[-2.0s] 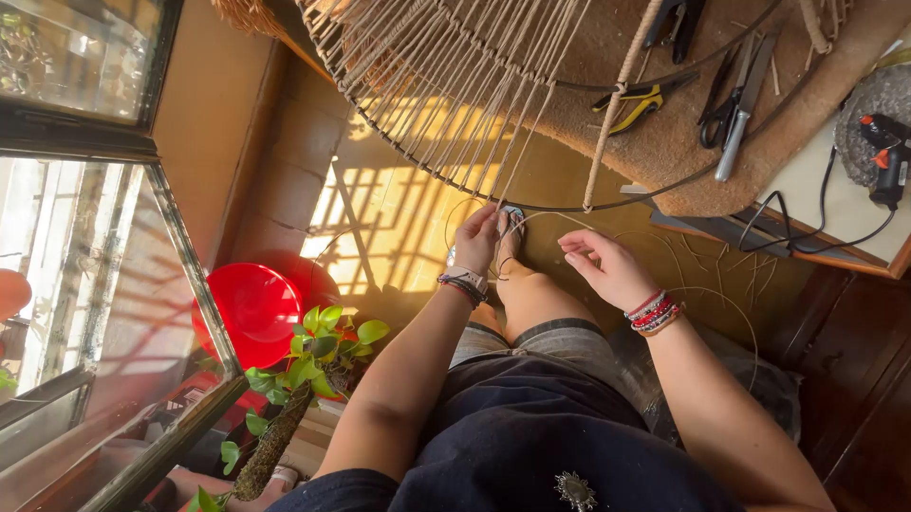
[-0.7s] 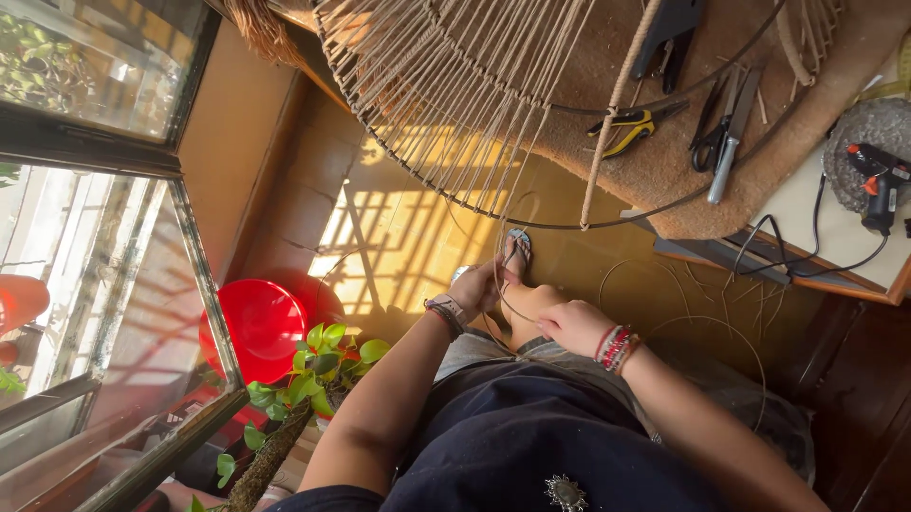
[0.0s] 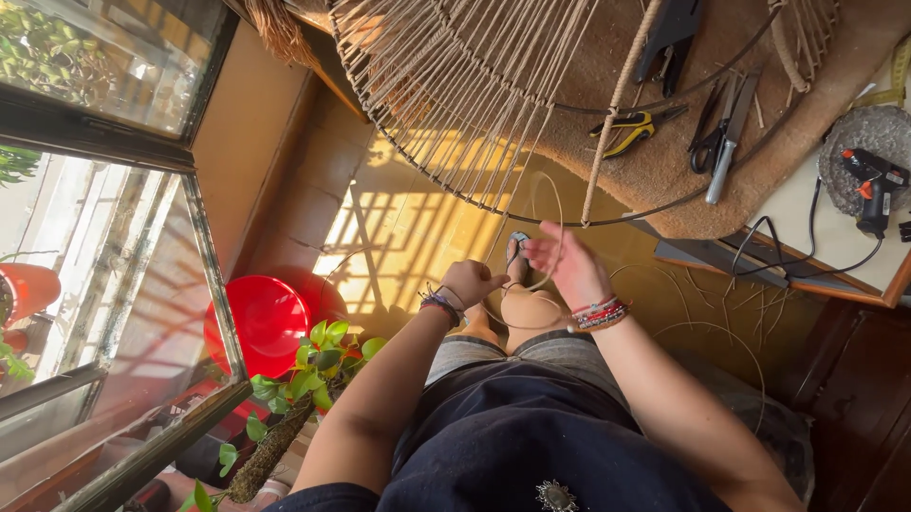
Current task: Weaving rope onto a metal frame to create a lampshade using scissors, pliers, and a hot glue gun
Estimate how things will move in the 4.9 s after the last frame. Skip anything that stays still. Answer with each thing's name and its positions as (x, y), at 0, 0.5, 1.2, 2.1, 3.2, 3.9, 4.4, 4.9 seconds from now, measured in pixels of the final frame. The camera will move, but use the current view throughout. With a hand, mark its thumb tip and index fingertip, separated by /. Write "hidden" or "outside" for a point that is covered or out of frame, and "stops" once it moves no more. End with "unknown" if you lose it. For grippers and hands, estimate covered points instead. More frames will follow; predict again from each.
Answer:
long beige weaving rope: (538, 282) (527, 224) (551, 114) (558, 188) (528, 191) (558, 128) (608, 14) outside
left hand: (508, 280)/(488, 285) (510, 208)/(504, 228) (556, 139)/(552, 133) (522, 212)/(527, 227) (527, 211)/(526, 153) (569, 159)/(546, 142) (624, 29)/(619, 19) outside
right hand: (566, 232)/(539, 221) (558, 234)/(541, 233) (552, 130)/(549, 126) (598, 100)/(564, 113) (548, 220)/(533, 218) (610, 69)/(592, 70) outside outside

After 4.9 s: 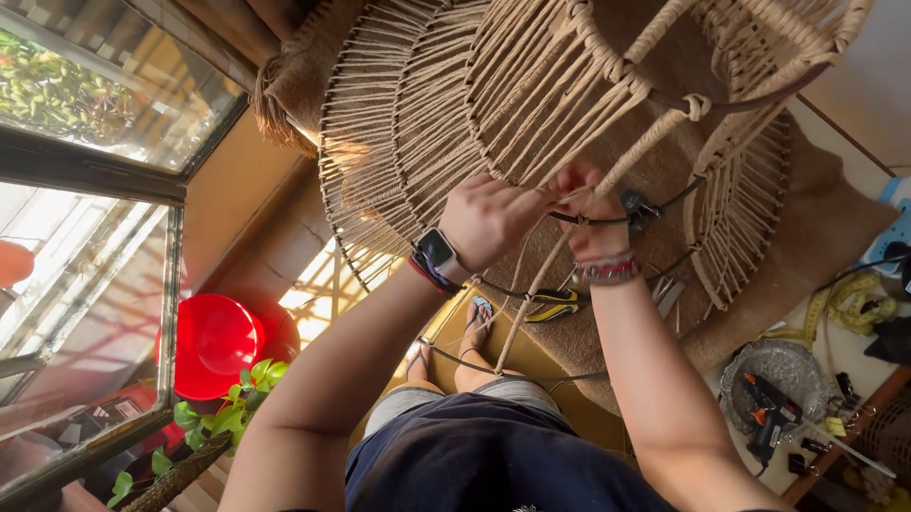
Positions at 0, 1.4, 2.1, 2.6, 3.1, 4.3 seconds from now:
long beige weaving rope: (552, 199) (495, 337) (503, 302) (507, 305) (501, 415) (455, 408)
left hand: (546, 203)/(540, 203) (487, 307)/(494, 317) (498, 295)/(510, 303) (529, 330)/(533, 318) (472, 335)/(486, 333) (453, 352)/(454, 354)
right hand: (572, 176)/(563, 173) (517, 352)/(502, 356) (529, 297)/(517, 287) (522, 286)/(523, 280) (550, 411)/(532, 407) (473, 388)/(467, 381)

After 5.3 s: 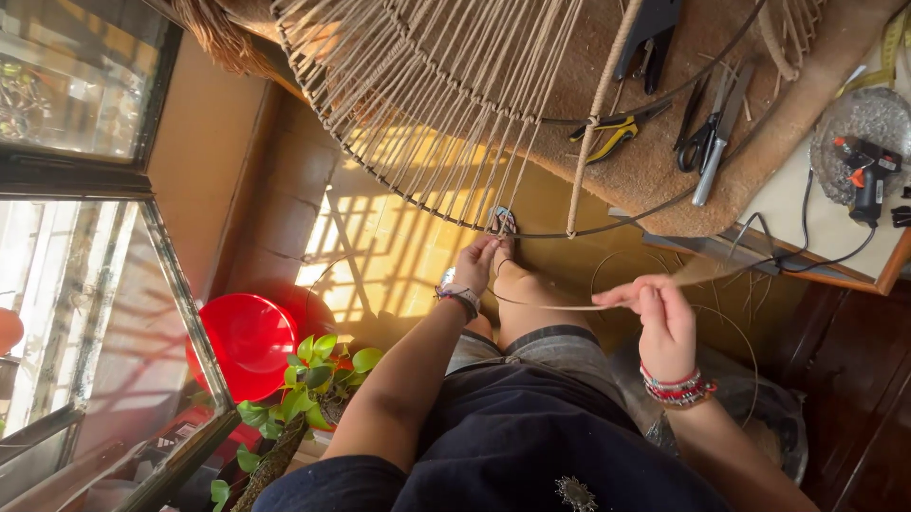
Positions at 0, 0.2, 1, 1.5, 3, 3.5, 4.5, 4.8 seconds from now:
long beige weaving rope: (562, 306) (581, 285) (529, 141) (527, 152) (512, 231) (530, 237) (507, 220) (516, 221)
left hand: (502, 239)/(507, 239) (486, 226)/(478, 241) (538, 157)/(530, 156) (529, 109)/(527, 133) (502, 239)/(501, 243) (510, 246)/(531, 255) (503, 193)/(498, 185) (514, 246)/(516, 248)
right hand: (649, 287)/(629, 285) (576, 297)/(580, 324) (532, 135)/(524, 131) (543, 132)/(530, 133) (527, 221)/(525, 227) (528, 236)/(521, 237) (512, 219)/(513, 217) (525, 215)/(519, 217)

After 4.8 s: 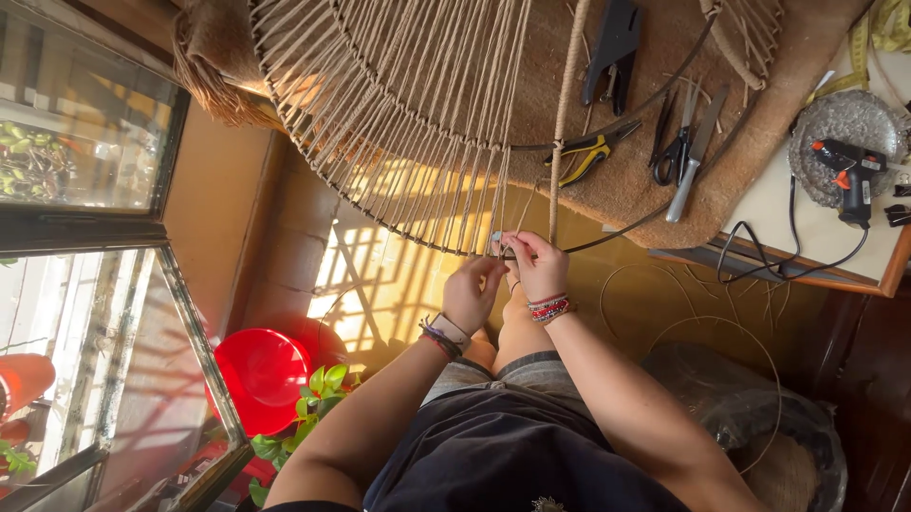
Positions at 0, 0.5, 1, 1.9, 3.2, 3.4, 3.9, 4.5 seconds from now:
long beige weaving rope: (504, 242) (517, 208) (511, 201) (522, 196) (505, 209) stops
black binder clip: hidden hidden hidden hidden (581, 183) (527, 283) (494, 262) (493, 259)
left hand: (505, 267)/(507, 268) (527, 184)/(526, 190) (518, 163)/(511, 165) (516, 160)/(521, 162) (519, 156)/(513, 160) (519, 153)/(511, 155) (523, 142)/(517, 150) (517, 156)/(510, 158)
right hand: (511, 236)/(506, 238) (505, 225)/(505, 228) (585, 211)/(582, 204) (623, 168)/(627, 153) (574, 194)/(584, 195) (521, 296)/(521, 291) (493, 273)/(496, 272) (656, 198)/(694, 173)

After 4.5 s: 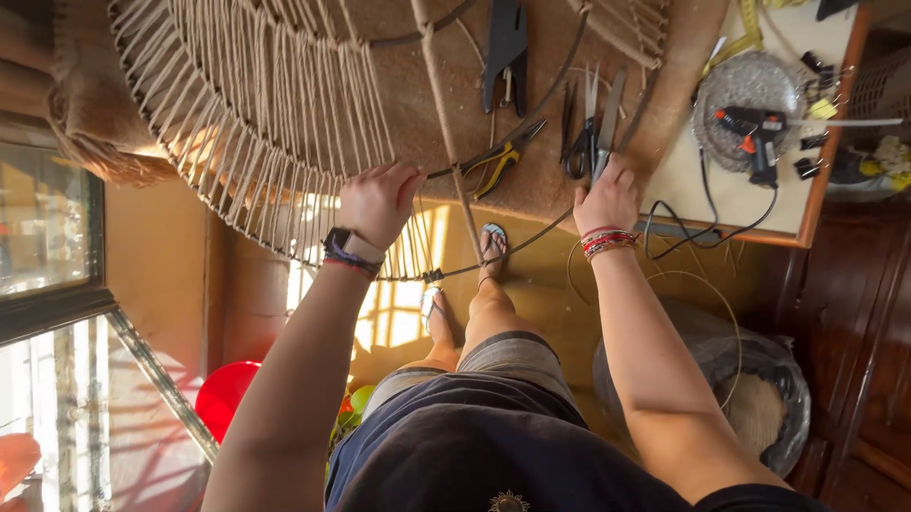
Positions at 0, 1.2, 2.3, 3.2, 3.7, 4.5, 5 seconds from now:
black-handled scissors: (584, 138) (610, 124) (442, 225) (562, 255) (670, 223) (754, 194) (754, 211)
knife with pale grey handle: (606, 135) (545, 109) stops
short piece of beige rope: hidden (590, 88) (590, 88) (590, 88) (606, 96) (721, 166) (788, 197)
left hand: (422, 181)/(417, 183) (420, 183)/(415, 172) (425, 182)/(419, 178) (496, 203)/(496, 198) (589, 118)/(607, 101) (714, 160)/(674, 96) (756, 203)/(740, 171)
right hand: (581, 188)/(612, 158) (601, 154)/(614, 134) (445, 238)/(461, 232) (562, 275)/(569, 275) (658, 250)/(666, 231) (749, 244)/(733, 221) (763, 266)/(732, 239)

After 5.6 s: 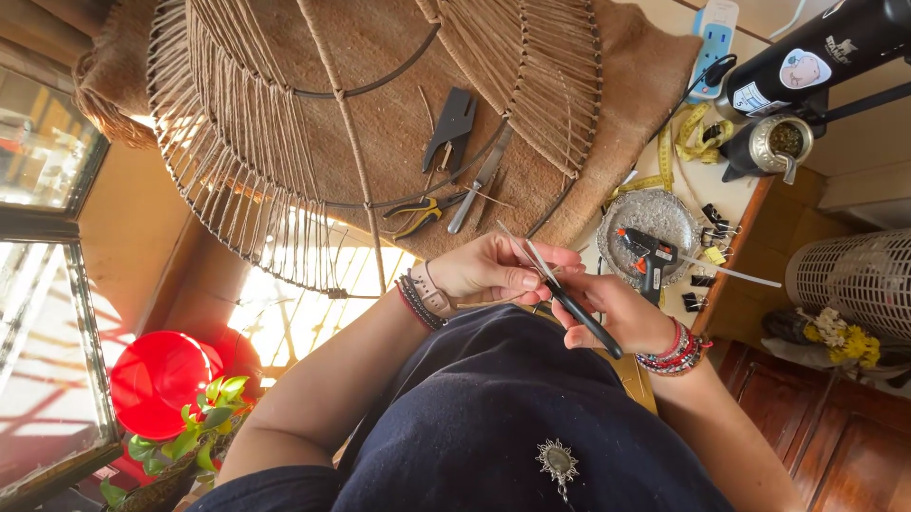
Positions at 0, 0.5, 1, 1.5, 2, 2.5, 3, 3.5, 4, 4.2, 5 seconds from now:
black-handled scissors: (562, 296) (561, 284) (558, 277) (556, 257) (525, 200) (511, 199) (503, 211) stops
short piece of beige rope: (530, 289) (512, 288) (513, 279) (495, 246) (503, 194) (475, 207) (505, 223) (581, 251) (589, 273) stops
left hand: (538, 286)/(566, 261) (536, 269)/(569, 246) (537, 268)/(567, 245) (519, 236)/(541, 210) (507, 213)/(520, 191) (483, 221)/(475, 214) (496, 220)/(497, 215) (562, 230)/(565, 262) (572, 269)/(562, 285) (582, 268)/(567, 261) (581, 270)/(569, 263)
right hand: (552, 345)/(549, 317) (550, 333)/(554, 306) (546, 325)/(550, 297) (533, 294)/(540, 276) (515, 229)/(532, 208) (500, 236)/(508, 197) (519, 238)/(520, 209) (596, 258)/(595, 253) (606, 272)/(604, 272) (612, 267)/(598, 283) (581, 274)/(587, 268)

